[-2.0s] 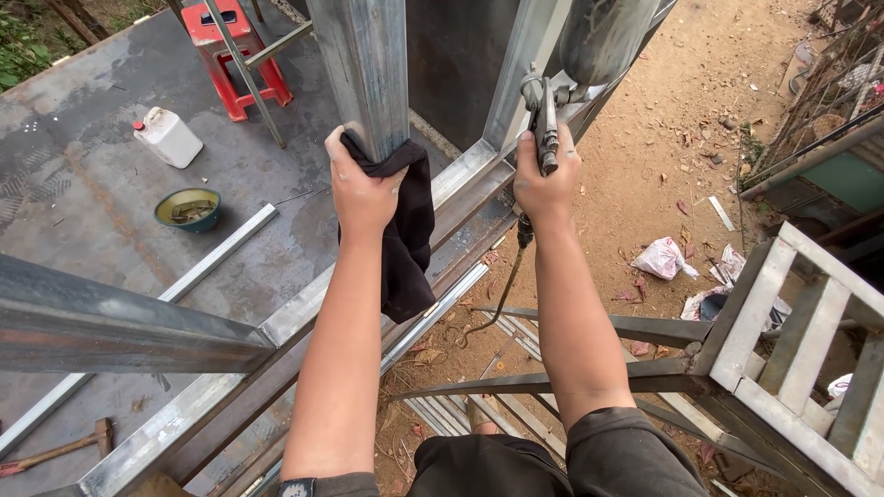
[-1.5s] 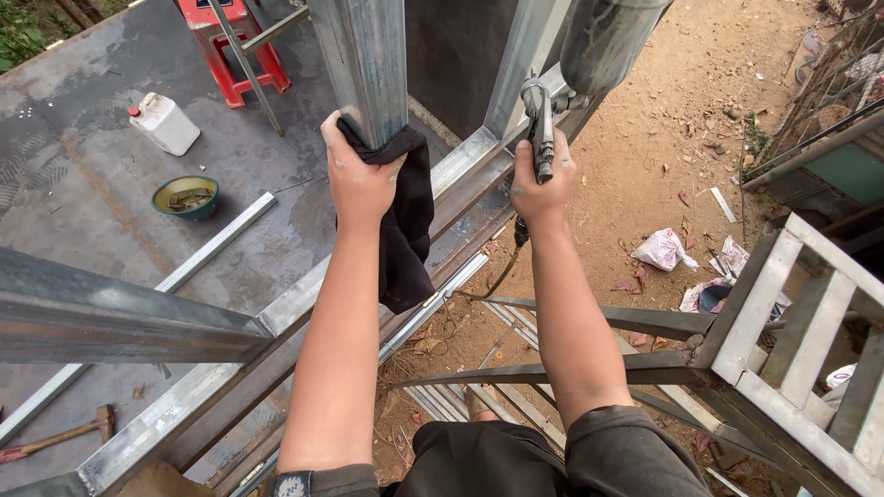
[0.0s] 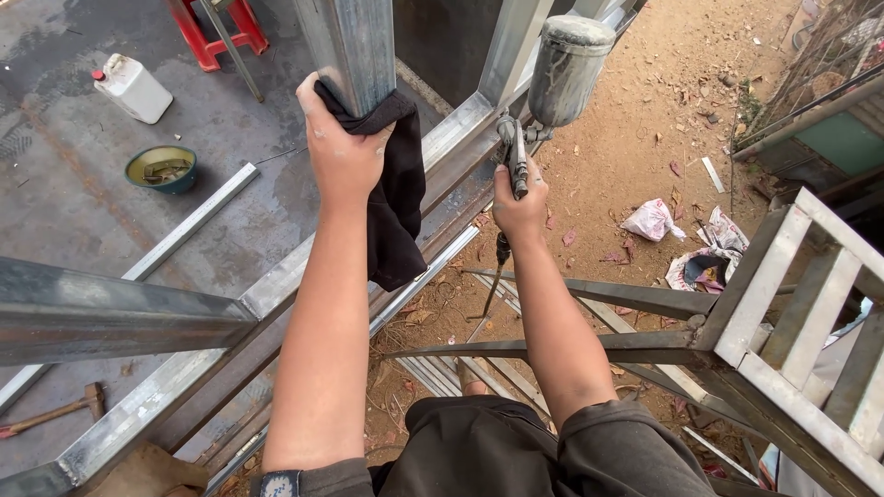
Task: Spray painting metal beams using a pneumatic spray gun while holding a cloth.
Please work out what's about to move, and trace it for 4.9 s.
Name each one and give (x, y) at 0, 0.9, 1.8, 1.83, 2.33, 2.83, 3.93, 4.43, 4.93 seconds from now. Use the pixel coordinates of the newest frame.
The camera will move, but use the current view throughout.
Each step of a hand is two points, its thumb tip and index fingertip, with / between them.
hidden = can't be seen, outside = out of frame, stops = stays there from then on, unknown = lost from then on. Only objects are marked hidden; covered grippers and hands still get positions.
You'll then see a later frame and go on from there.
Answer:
pneumatic spray gun with paint cup: (521, 135) (494, 152) (495, 142) (493, 145) (505, 173) (587, 147) (510, 243) (474, 254) (463, 188)
black cloth with yellow patch: (395, 186) (395, 185) (401, 184) (401, 185) (399, 183) (423, 236) (538, 313) stops
left hand: (394, 109)/(334, 82) (392, 112)/(329, 77) (394, 115)/(327, 75) (393, 115)/(328, 76) (394, 110)/(331, 76) (423, 187)/(417, 178) (479, 382)/(476, 373) (501, 331)/(473, 291) (479, 222)/(465, 194)
right hand: (499, 167)/(510, 151) (477, 180)/(491, 167) (473, 171)/(499, 162) (472, 173)/(497, 164) (482, 206)/(504, 201) (548, 188)/(551, 179) (496, 315)/(510, 279) (494, 372)/(492, 270) (546, 341)/(542, 287)

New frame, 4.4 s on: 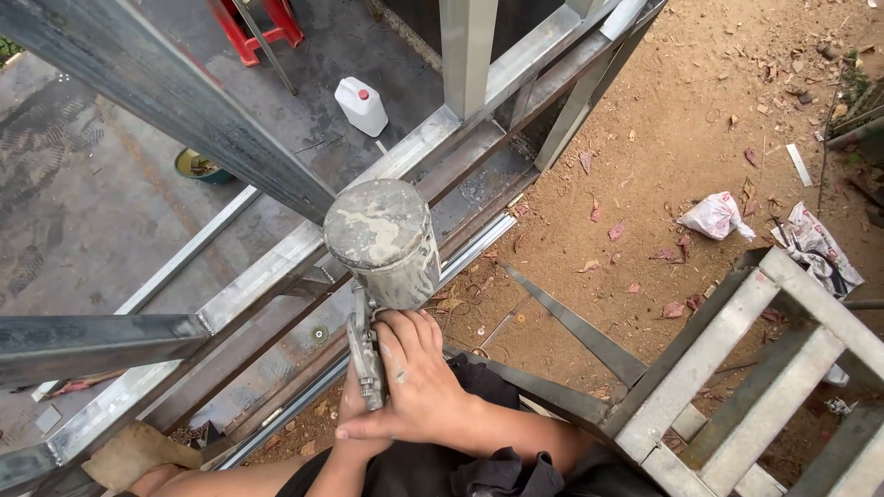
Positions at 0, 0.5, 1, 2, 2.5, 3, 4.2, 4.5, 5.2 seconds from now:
pneumatic spray gun with paint cup: (370, 304) (391, 221) (382, 187) (384, 187) (391, 192) (359, 167) (326, 113) (343, 136) (298, 82)
left hand: (404, 381)/(380, 336) (407, 258)/(393, 228) (396, 220)/(395, 198) (398, 229)/(399, 218) (401, 235)/(398, 218) (386, 211)/(388, 202) (368, 169)/(359, 141) (374, 199)/(373, 191) (350, 143)/(332, 91)
right hand: (342, 443)/(373, 328) (454, 394)/(464, 332) (449, 394)/(454, 333) stops

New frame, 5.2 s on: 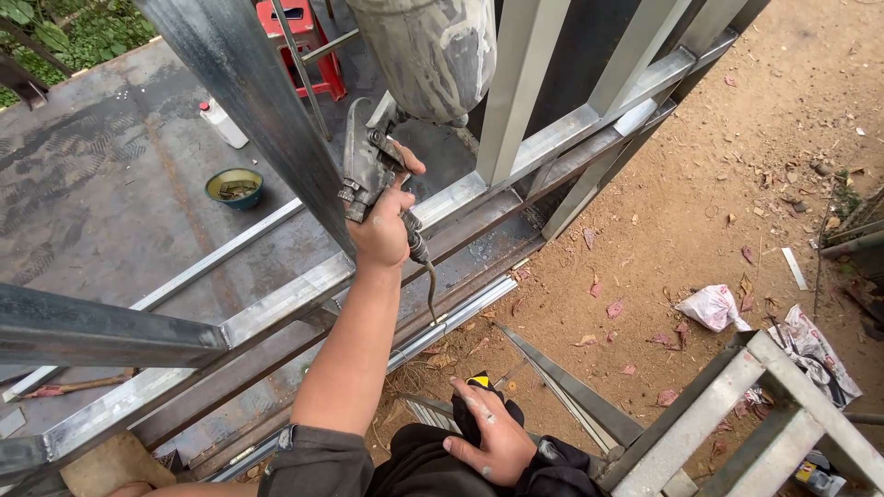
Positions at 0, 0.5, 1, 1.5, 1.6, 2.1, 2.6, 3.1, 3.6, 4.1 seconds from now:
pneumatic spray gun with paint cup: (376, 145) (384, 194) (372, 123) (372, 182) (375, 181) (366, 108) (378, 199) (395, 285) (383, 351) (399, 351)
left hand: (406, 196)/(400, 155) (402, 244)/(400, 226) (410, 189)/(404, 152) (400, 231)/(379, 173) (400, 234)/(384, 176) (412, 176)/(402, 127) (403, 249)/(392, 195) (421, 344)/(404, 304) (399, 407)/(413, 378) (397, 460)/(378, 396)
right hand: (447, 441)/(456, 380) (447, 439)/(457, 379) (447, 439)/(457, 379) (446, 439)/(456, 377) (447, 439)/(456, 378) (446, 441)/(455, 379) (446, 442)/(456, 380) (447, 431)/(456, 379) (416, 491)/(422, 373) (389, 424)/(398, 373)

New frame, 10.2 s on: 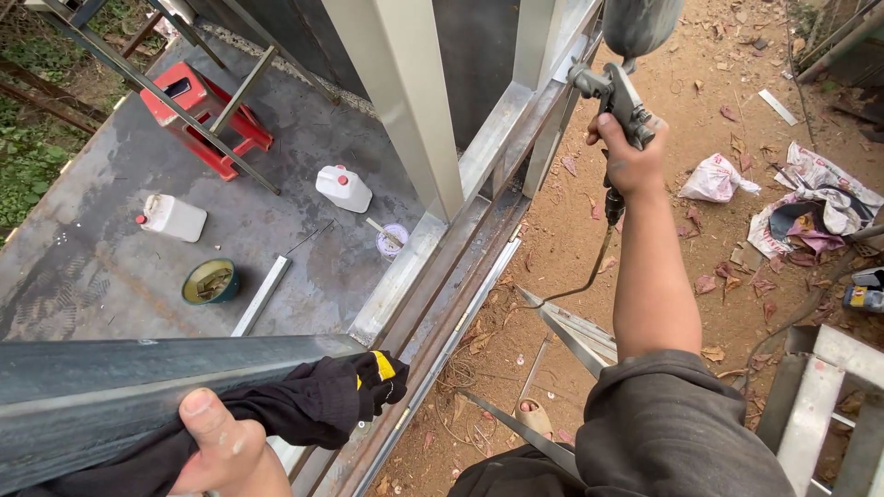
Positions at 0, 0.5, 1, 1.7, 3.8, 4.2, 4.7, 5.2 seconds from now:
pneumatic spray gun with paint cup: (617, 86) (615, 93) (615, 93) (549, 141) outside outside outside outside
black cloth with yellow patch: hidden hidden (280, 407) (271, 421) outside outside outside outside
right hand: (598, 112)/(589, 130) (598, 120)/(592, 139) (603, 123)/(599, 134) (533, 169)/(556, 145) outside/(757, 322) outside outside outside

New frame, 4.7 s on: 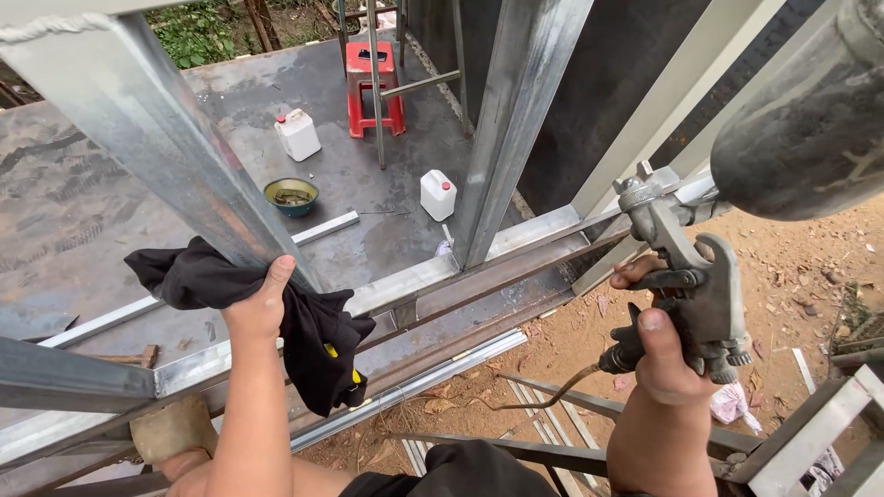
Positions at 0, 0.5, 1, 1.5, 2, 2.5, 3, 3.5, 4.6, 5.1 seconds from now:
pneumatic spray gun with paint cup: (680, 242) (679, 278) (773, 184) (669, 230) (674, 201) (612, 269) (641, 233) (576, 294) (555, 308) (568, 288)
left hand: (284, 257)/(239, 238) (285, 255)/(252, 242) (281, 256)/(244, 235) (279, 257)/(244, 240) (278, 240)/(258, 246) (278, 246)/(253, 248) (273, 257)/(232, 243) (273, 249)/(253, 251) (260, 259)/(215, 242) (257, 258)/(215, 244)
right hand: (652, 313)/(694, 244) (656, 332)/(688, 263) (712, 255)/(707, 206) (637, 284)/(675, 208) (644, 254)/(649, 211) (594, 311)/(609, 259) (619, 280)/(646, 228) (566, 336)/(583, 287) (546, 336)/(546, 316) (553, 313)/(550, 306)

